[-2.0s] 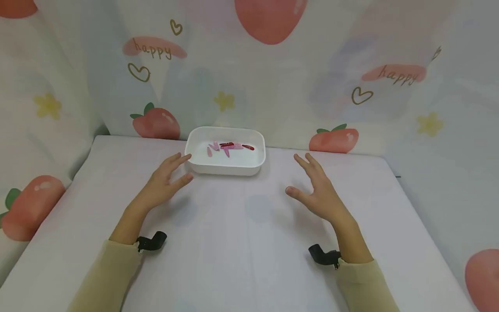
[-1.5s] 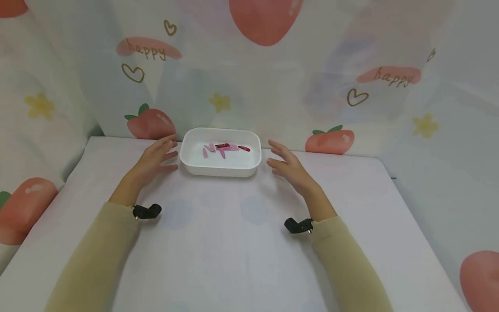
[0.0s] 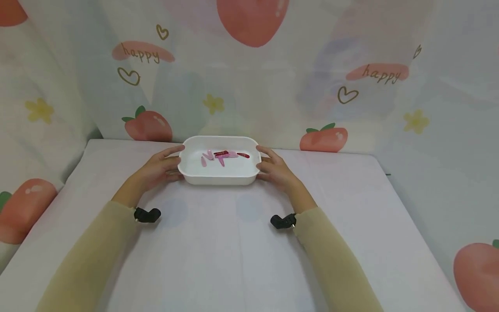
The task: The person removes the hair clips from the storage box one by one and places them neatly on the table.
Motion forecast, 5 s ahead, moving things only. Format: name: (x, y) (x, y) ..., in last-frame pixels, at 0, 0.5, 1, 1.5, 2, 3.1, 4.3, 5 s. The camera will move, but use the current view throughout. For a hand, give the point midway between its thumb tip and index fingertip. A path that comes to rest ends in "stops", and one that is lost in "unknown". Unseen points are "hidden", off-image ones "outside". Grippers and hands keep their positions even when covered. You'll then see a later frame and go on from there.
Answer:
white plastic storage box: (220, 160) (223, 168) (228, 175) (231, 185) (233, 192) (246, 196) stops
bright pink hair clip: (221, 161) (221, 161) (221, 161) (221, 161) (221, 161) (221, 161) (246, 195) (246, 187)
left hand: (192, 153) (194, 161) (197, 170) (199, 180) (201, 188) (212, 190) stops
right hand: (265, 157) (269, 164) (276, 173) (279, 181) (283, 190) (293, 170) (255, 198) (255, 184)

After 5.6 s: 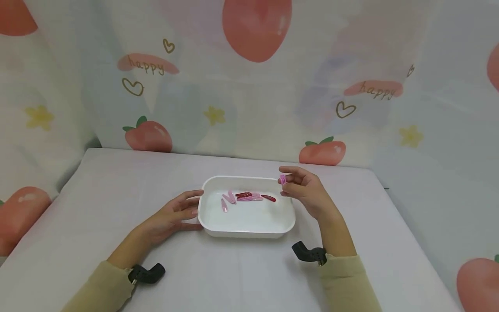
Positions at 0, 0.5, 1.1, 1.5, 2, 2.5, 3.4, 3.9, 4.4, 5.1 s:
bright pink hair clip: (282, 180) (293, 181) (297, 185) (298, 191) (296, 197) (296, 200) stops
red hair clip: (269, 198) (269, 198) (269, 198) (269, 198) (269, 198) (269, 198) (269, 198) (269, 198) (265, 204) (259, 212)
right hand: (288, 178) (299, 178) (304, 182) (305, 189) (303, 196) (303, 199) (303, 178) (277, 181) (263, 183) (263, 200)

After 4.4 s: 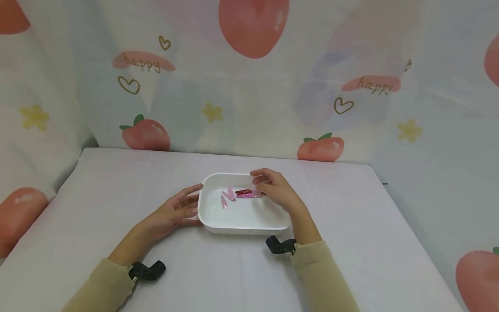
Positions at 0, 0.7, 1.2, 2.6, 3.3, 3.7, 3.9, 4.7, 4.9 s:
red hair clip: (264, 201) (258, 210) (256, 212) (276, 183) (291, 180) (291, 183) (292, 185) (298, 194) (299, 197)
right hand: (262, 180) (262, 197) (261, 205) (282, 174) (298, 175) (298, 179) (298, 181) (304, 189) (304, 191)

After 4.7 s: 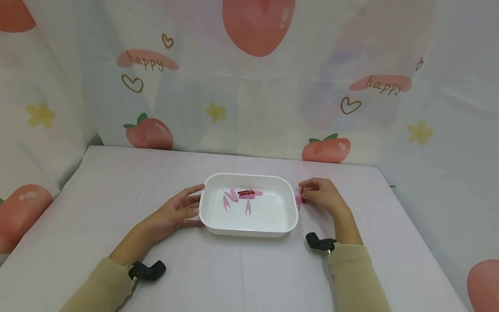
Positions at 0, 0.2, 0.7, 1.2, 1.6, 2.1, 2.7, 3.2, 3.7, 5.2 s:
right hand: (309, 190) (309, 192) (311, 194) (314, 193) (309, 195) (304, 195) (303, 193) (302, 195) (302, 195) (315, 173)

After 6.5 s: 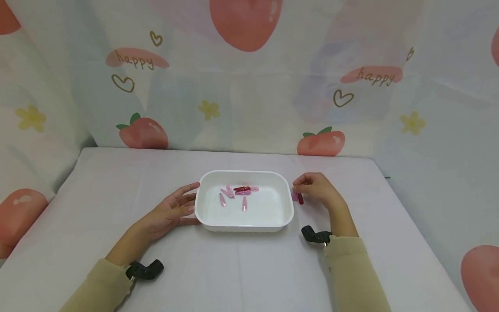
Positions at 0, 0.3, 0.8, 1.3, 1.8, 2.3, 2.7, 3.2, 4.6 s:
light pink hair clip: (244, 205) (244, 205) (244, 205) (244, 205) (244, 205) (245, 203) (246, 202) (243, 192) (304, 177)
right hand: (303, 187) (304, 189) (302, 168) (276, 173) (251, 188) (249, 203) (252, 203) (249, 192) (311, 172)

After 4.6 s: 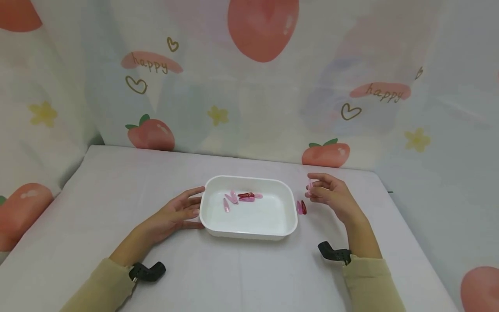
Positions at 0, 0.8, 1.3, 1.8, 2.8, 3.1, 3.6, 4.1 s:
light pink hair clip: (310, 186) (312, 195) (309, 204) stops
right hand: (316, 181) (319, 191) (316, 199) (316, 197) (262, 183) (243, 187) (232, 203) (238, 212)

